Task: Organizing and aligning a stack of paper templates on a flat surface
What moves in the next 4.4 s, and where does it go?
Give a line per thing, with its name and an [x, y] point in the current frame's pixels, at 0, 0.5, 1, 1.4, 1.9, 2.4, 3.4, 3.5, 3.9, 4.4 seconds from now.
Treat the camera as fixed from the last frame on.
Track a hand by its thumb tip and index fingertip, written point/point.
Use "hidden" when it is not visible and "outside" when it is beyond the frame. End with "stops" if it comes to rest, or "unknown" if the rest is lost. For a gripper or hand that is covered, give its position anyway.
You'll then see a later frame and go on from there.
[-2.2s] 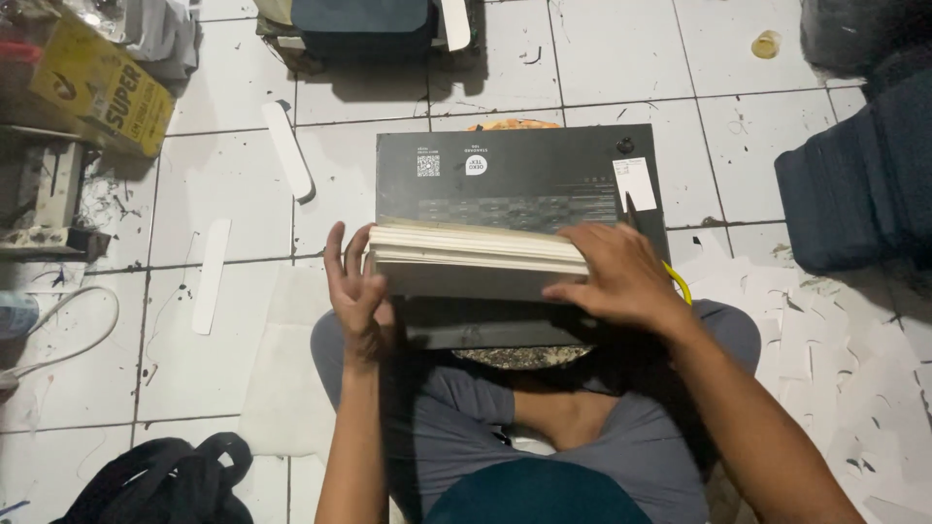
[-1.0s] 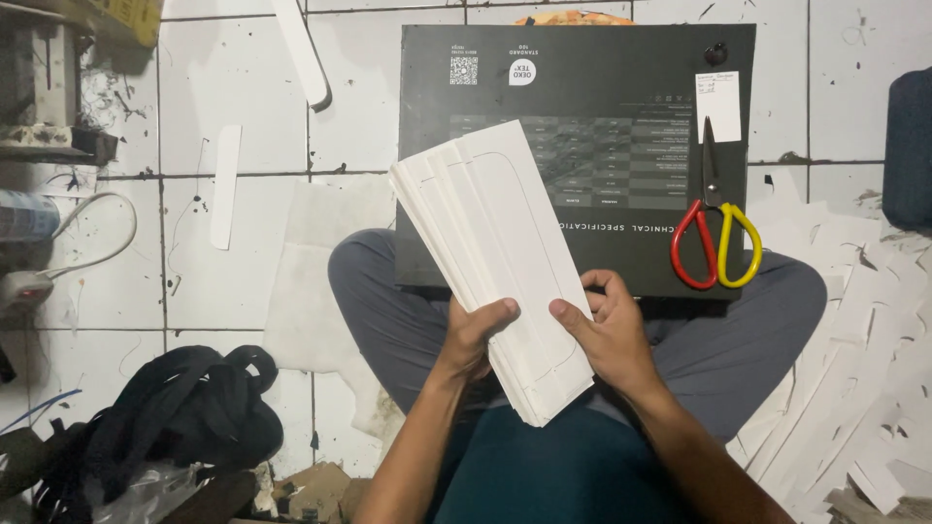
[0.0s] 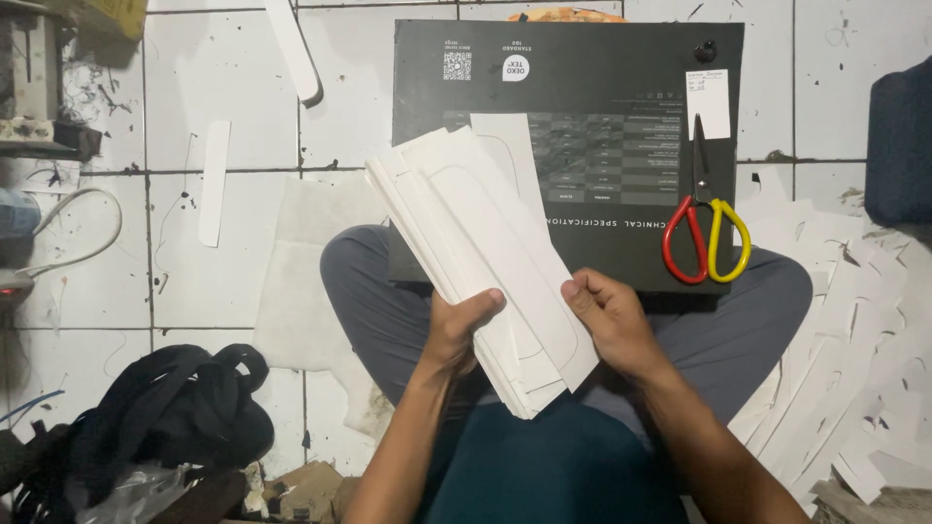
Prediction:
stack of white paper templates: [463, 274] [459, 281] [416, 284] [447, 292] [444, 286] [443, 288] [444, 282] [444, 283] [445, 275] [441, 270]
white paper template: [510, 265] [486, 278] [564, 187] [564, 187] [564, 187] [564, 187] [564, 187] [564, 187] hidden hidden
white paper template: hidden hidden [461, 259] [503, 261] [544, 263] [499, 268] [538, 202] [538, 202] [538, 202] hidden
white paper template: hidden hidden hidden hidden hidden hidden [470, 276] [485, 271] [600, 189] [575, 175]
left hand: [511, 306]/[483, 259] [497, 327]/[476, 271] [461, 330]/[440, 276] [486, 334]/[468, 281] [480, 334]/[459, 278] [498, 334]/[471, 281] [479, 332]/[454, 275] [487, 333]/[459, 272] [475, 314]/[453, 263] [472, 309]/[455, 256]
right hand: [568, 283]/[562, 306] [565, 289]/[563, 306] [571, 238]/[599, 203] [526, 277]/[532, 274] [580, 264]/[567, 294] [536, 280]/[538, 288] [509, 302]/[523, 262] [509, 298]/[523, 280] [615, 205]/[599, 228] [554, 235]/[570, 215]

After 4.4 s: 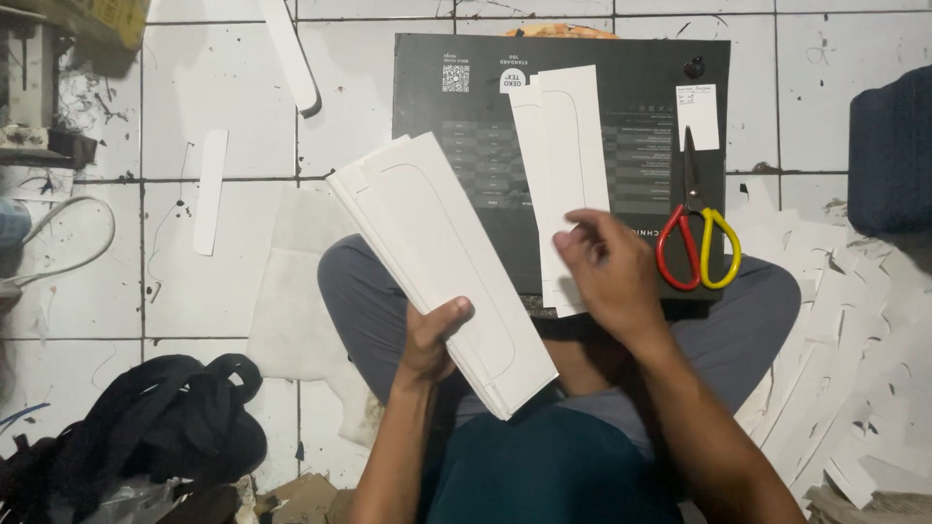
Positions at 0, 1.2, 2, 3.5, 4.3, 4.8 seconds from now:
stack of white paper templates: [444, 274] [473, 220] [468, 218] [460, 198] stops
white paper template: hidden [533, 213] [586, 180] [574, 184] hidden hidden
white paper template: hidden hidden hidden [480, 196] [580, 166] [562, 180]
left hand: [477, 312]/[456, 260] [484, 253]/[472, 205] [473, 250]/[468, 203] [449, 206]/[422, 157] stops
right hand: [555, 239]/[569, 221] [566, 216]/[561, 228] [616, 186]/[617, 184] [519, 214]/[518, 224] [623, 188]/[618, 192] [498, 242]/[523, 219]

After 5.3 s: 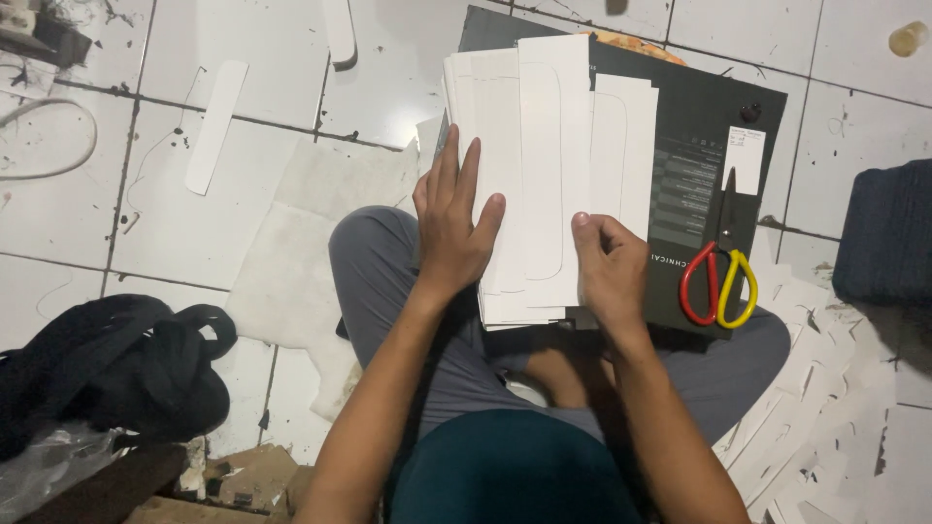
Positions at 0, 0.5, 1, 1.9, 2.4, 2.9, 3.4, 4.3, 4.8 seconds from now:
white paper template: [555, 172] [631, 168] [646, 185] [637, 188] hidden hidden hidden hidden hidden
white paper template: hidden hidden hidden [580, 158] [621, 178] [621, 178] hidden hidden hidden
white paper template: hidden hidden hidden hidden hidden [546, 186] [603, 181] [618, 181] hidden
left hand: [500, 193]/[478, 137] [500, 193]/[479, 137] [503, 194]/[479, 138] [499, 191]/[479, 134] [509, 198]/[486, 138] [507, 197]/[487, 140] [518, 200]/[488, 139] [504, 200]/[488, 141] [506, 206]/[488, 139]
right hand: [581, 215]/[568, 236] [660, 215]/[631, 240] [660, 225]/[666, 214] [595, 241]/[608, 231] [563, 247]/[576, 236] [571, 248]/[589, 240] [631, 242]/[641, 233] [578, 245]/[590, 238] [623, 235]/[647, 217]

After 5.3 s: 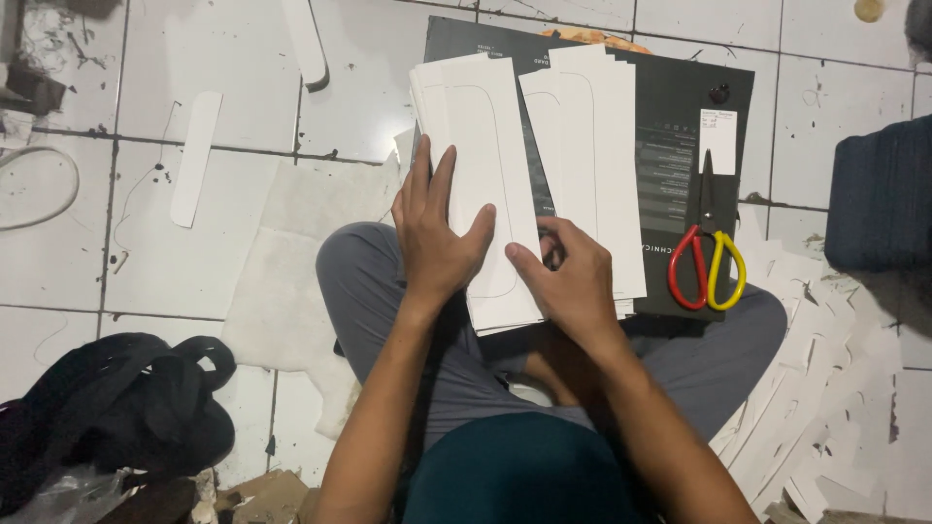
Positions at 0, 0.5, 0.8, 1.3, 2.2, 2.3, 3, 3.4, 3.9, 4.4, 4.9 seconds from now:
white paper template: [497, 192] [569, 163] [579, 171] hidden hidden hidden hidden hidden hidden hidden hidden
white paper template: hidden hidden hidden [542, 175] [585, 171] [585, 171] hidden hidden hidden hidden hidden
white paper template: hidden hidden hidden hidden [494, 178] [496, 170] [586, 158] [583, 171] [583, 171] [583, 171] hidden
white paper template: hidden hidden hidden hidden hidden hidden hidden hidden [506, 163] [512, 163] [626, 155]
right hand: [506, 251]/[534, 229] [584, 227]/[606, 206] [569, 219]/[594, 196] [566, 228]/[580, 219] [524, 237]/[543, 229] [532, 232]/[543, 234] [620, 202]/[627, 211] [539, 224]/[556, 214] [531, 228]/[536, 247] [538, 219]/[554, 205] [653, 201]/[629, 220]

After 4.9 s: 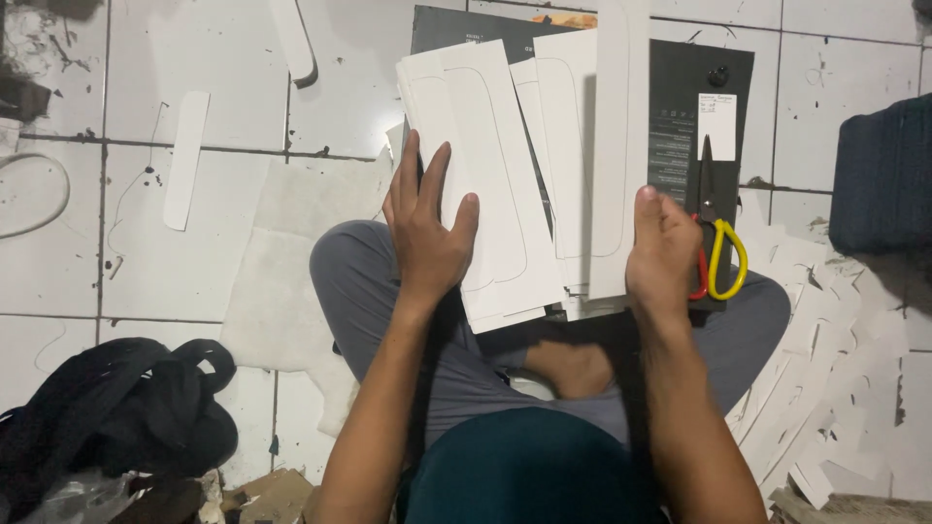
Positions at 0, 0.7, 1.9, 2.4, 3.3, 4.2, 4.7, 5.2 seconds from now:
stack of white paper templates: [481, 185] [481, 185] [481, 185] [481, 185] [481, 185] [460, 189] [467, 187] [463, 196]
white paper template: [620, 146] [578, 163] [578, 163] [578, 163] hidden hidden hidden hidden
white paper template: hidden [506, 164] [512, 178] [521, 179] [571, 167] stops
left hand: [474, 196]/[450, 145] [479, 196]/[451, 142] [532, 222]/[475, 129] [522, 218]/[482, 137] [530, 237]/[491, 141] [411, 190]/[409, 156] [423, 190]/[423, 163] [449, 187]/[438, 156]
right hand: [651, 192]/[627, 212] [522, 232]/[544, 230] [550, 243]/[525, 226] [547, 255]/[533, 221] [518, 299]/[545, 208] [461, 269]/[515, 207] [476, 264]/[512, 212] [487, 263]/[541, 182]

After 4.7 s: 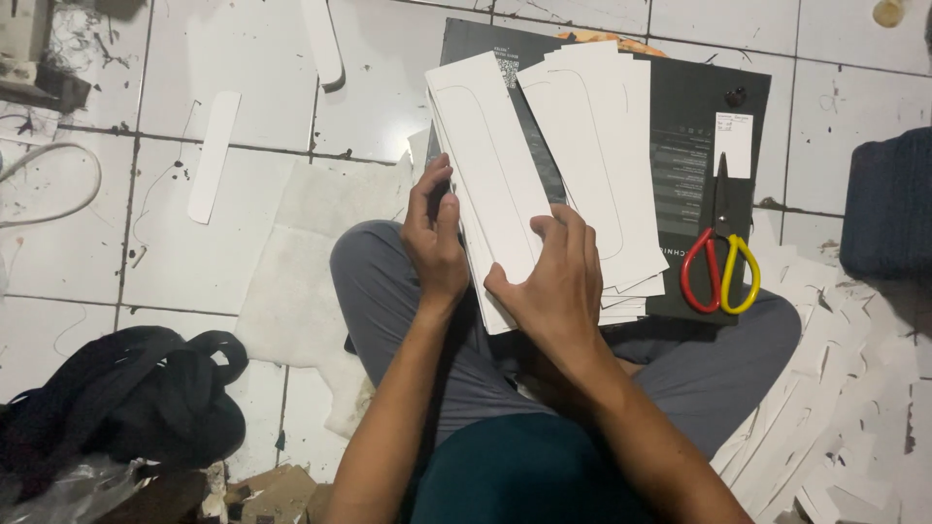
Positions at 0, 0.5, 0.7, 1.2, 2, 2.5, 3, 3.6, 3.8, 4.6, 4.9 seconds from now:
thin bundle of white paper templates: hidden [510, 167] [499, 187] [503, 183] [497, 188] [520, 177] [505, 190] [507, 181] [516, 178] stops
white paper template: hidden hidden hidden hidden hidden hidden [575, 177] [608, 167] stops
left hand: [451, 193]/[452, 167] [476, 191]/[466, 162] [479, 200]/[475, 163] [520, 232]/[489, 146] [512, 219]/[487, 145] [538, 216]/[508, 138] [502, 208]/[489, 146] [513, 204]/[496, 142] [536, 213]/[502, 139] stops
right hand: [498, 268]/[536, 219] [509, 268]/[567, 189] [503, 279]/[552, 198] [526, 289]/[524, 220] [522, 302]/[521, 225] [534, 290]/[540, 224] [626, 274]/[583, 227] [600, 234]/[625, 212] [558, 276]/[554, 238] [567, 273]/[570, 220] [588, 257]/[568, 241]

